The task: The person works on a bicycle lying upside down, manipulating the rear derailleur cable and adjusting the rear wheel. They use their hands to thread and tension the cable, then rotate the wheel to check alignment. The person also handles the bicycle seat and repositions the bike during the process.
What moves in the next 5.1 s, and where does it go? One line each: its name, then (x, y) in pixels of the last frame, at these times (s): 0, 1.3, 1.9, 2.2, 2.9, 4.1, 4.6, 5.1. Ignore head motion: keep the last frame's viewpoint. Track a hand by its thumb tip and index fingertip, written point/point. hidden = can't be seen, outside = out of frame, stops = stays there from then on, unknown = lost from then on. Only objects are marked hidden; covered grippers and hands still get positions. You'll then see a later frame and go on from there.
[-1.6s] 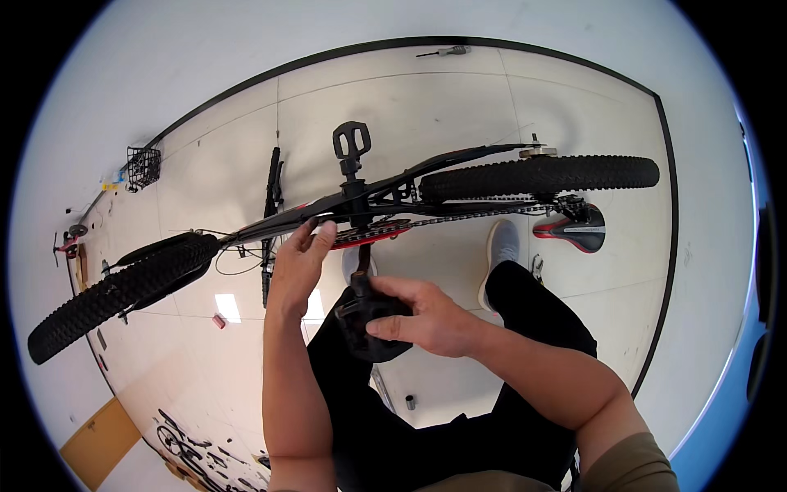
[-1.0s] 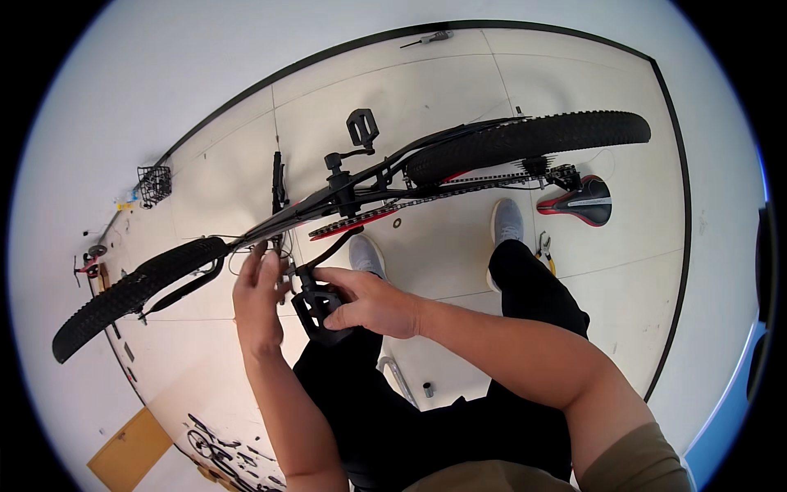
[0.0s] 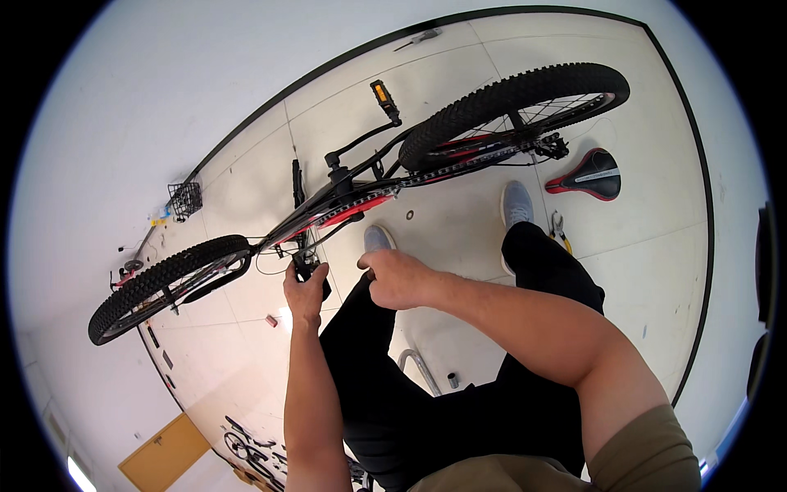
black pedal on red chainring crank: (307, 271) hidden (341, 268) stops
bicycle chain: (418, 180) (418, 180) (435, 185) (436, 181) stops
black rear derailleur: (551, 148) (551, 148) (551, 148) (551, 148) (551, 148) (551, 148) (551, 148) (577, 161)
left hand: (324, 265)/(309, 262) (344, 211)/(339, 197) (389, 206)/(379, 208) (386, 208)/(379, 205) (378, 208)/(371, 197) (448, 268)/(444, 254) (560, 226)/(554, 212) (609, 226)/(608, 212)
right hand: (385, 281)/(366, 266) (390, 254)/(383, 245) (441, 185)/(437, 192) (439, 173)/(435, 181) (409, 195)/(405, 194) (579, 183)/(574, 179) (578, 201)/(574, 199) (560, 173)/(554, 161)

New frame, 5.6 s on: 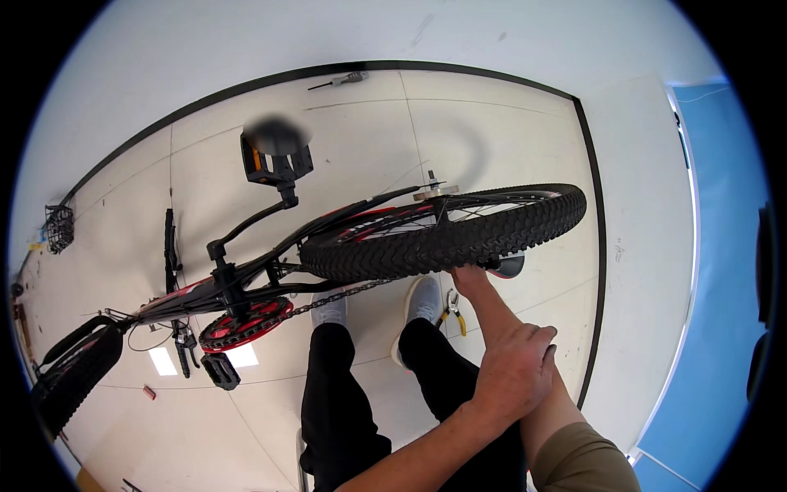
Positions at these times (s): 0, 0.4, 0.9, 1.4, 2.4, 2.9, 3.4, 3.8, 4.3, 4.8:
left hand: (551, 349)/(552, 333) (547, 345)/(547, 331) (553, 343)/(551, 329) (553, 339)/(551, 326) (552, 337)/(549, 321) (552, 338)/(548, 323) (553, 338)/(548, 323) (547, 335)/(542, 320) (544, 331)/(539, 314) (500, 287)/(490, 278)
right hand: (452, 264)/(444, 245) (474, 256)/(469, 241) (492, 254)/(489, 246) (482, 257)/(481, 238) (488, 254)/(487, 240) (498, 249)/(493, 237) (484, 254)/(491, 224) (501, 234)/(496, 226) (504, 233)/(500, 230) (504, 230)/(506, 222)

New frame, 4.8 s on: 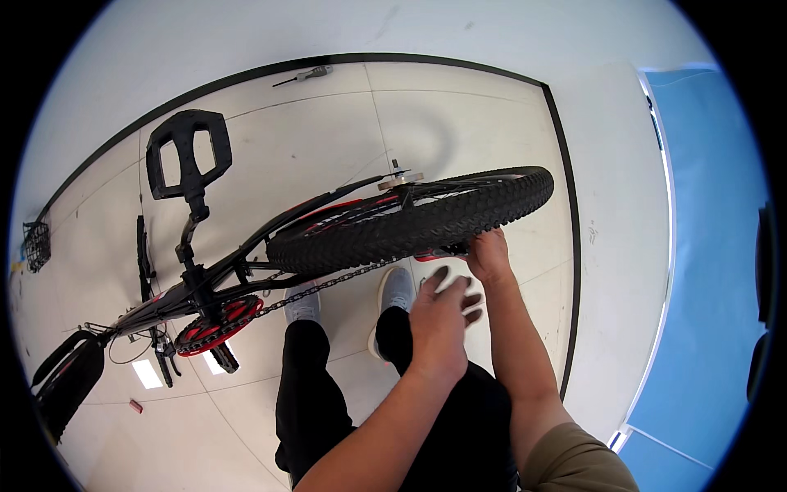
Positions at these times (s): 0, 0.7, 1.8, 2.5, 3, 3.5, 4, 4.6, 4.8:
bicycle chain: (317, 289) (323, 286) (301, 292) (302, 292) stops
left hand: (464, 280)/(454, 271) (414, 250)/(421, 244) (442, 268)/(430, 259) (449, 271)/(437, 263) (453, 270)/(447, 264) (455, 267)/(451, 262) (457, 265)/(453, 259) (461, 270)/(459, 265) (463, 274)/(461, 269)
right hand: (467, 222)/(469, 214) (464, 224)/(460, 220) (464, 216)/(458, 209) (457, 201)/(449, 196) (457, 197)/(445, 196) (458, 201)/(448, 201) (457, 197)/(448, 192) (454, 210)/(446, 203) (451, 223)/(442, 214)

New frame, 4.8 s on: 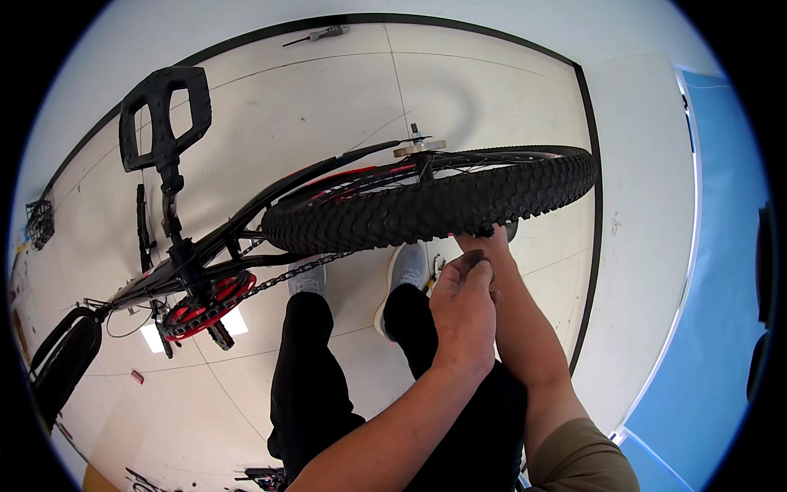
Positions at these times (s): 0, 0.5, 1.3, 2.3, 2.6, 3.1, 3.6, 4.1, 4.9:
bicycle rear wheel with knobby tire: (428, 199) (428, 199) (428, 199) (428, 199) (428, 199) (454, 182) (420, 192) (430, 177) (440, 179)
black rear derailleur: (483, 231) (479, 233) hidden hidden (477, 232) (463, 221) (474, 226) (464, 224) (464, 224)
left hand: (484, 264)/(482, 257) (485, 268)/(483, 259) (490, 263)/(490, 256) (491, 261)/(492, 255) (503, 274)/(501, 253) (404, 235)/(387, 190) (431, 241)/(417, 188) (405, 225)/(378, 178) (212, 447)/(200, 434)
right hand: (473, 201)/(464, 190) (460, 209)/(453, 201) (455, 215)/(455, 202) (450, 218)/(449, 206) (448, 216)/(448, 204) (436, 213)/(437, 202) (464, 192)/(438, 178) (531, 289)/(525, 264) (575, 431)/(580, 414)

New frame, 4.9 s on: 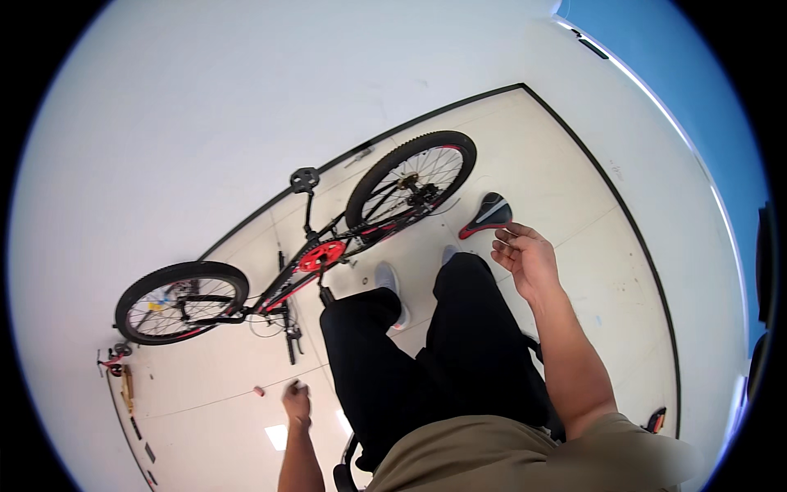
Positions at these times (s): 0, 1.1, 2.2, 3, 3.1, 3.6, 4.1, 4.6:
thin shift cable with black housing: (443, 212) (443, 212) (443, 212) (443, 212) (443, 212) (443, 212) (436, 225) (456, 226)
left hand: (301, 388)/(296, 383) (321, 428)/(317, 423) (335, 434)/(331, 430) (288, 409)/(281, 403) (280, 401)/(274, 395) (415, 266)/(411, 258) (418, 240)/(416, 238) (411, 232)/(411, 231)
right hand: (510, 240)/(504, 228) (461, 264)/(449, 253) (535, 227)/(526, 222) (525, 231)/(516, 227) (524, 231)/(516, 227) (498, 243)/(495, 239) (447, 224)/(446, 227) (481, 209)/(478, 211)

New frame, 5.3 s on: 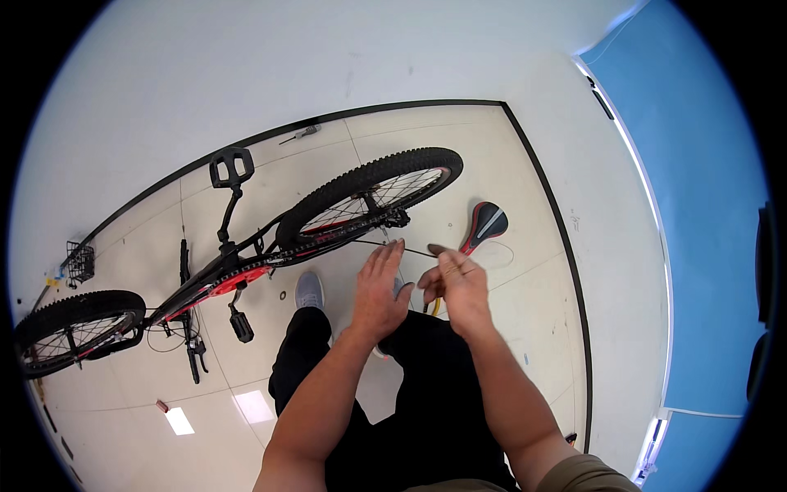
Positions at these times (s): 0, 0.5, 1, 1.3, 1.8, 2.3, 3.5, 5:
thin shift cable with black housing: (418, 252) (401, 250) (398, 244) (403, 246) (390, 256) (407, 269) (372, 298) (375, 286)
left hand: (408, 284)/(403, 242) (417, 292)/(417, 288) (434, 266)/(430, 247) (438, 269)/(442, 248) (419, 258)/(421, 253) (431, 284)/(436, 275) (409, 322)/(420, 319) (420, 305)/(422, 306)
right hand: (444, 253)/(430, 250) (415, 264)/(405, 260) (439, 217)/(416, 214) (454, 215)/(423, 218) (454, 194)/(438, 195) (457, 209)/(442, 212) (442, 201)/(436, 192) (482, 193)/(474, 189)

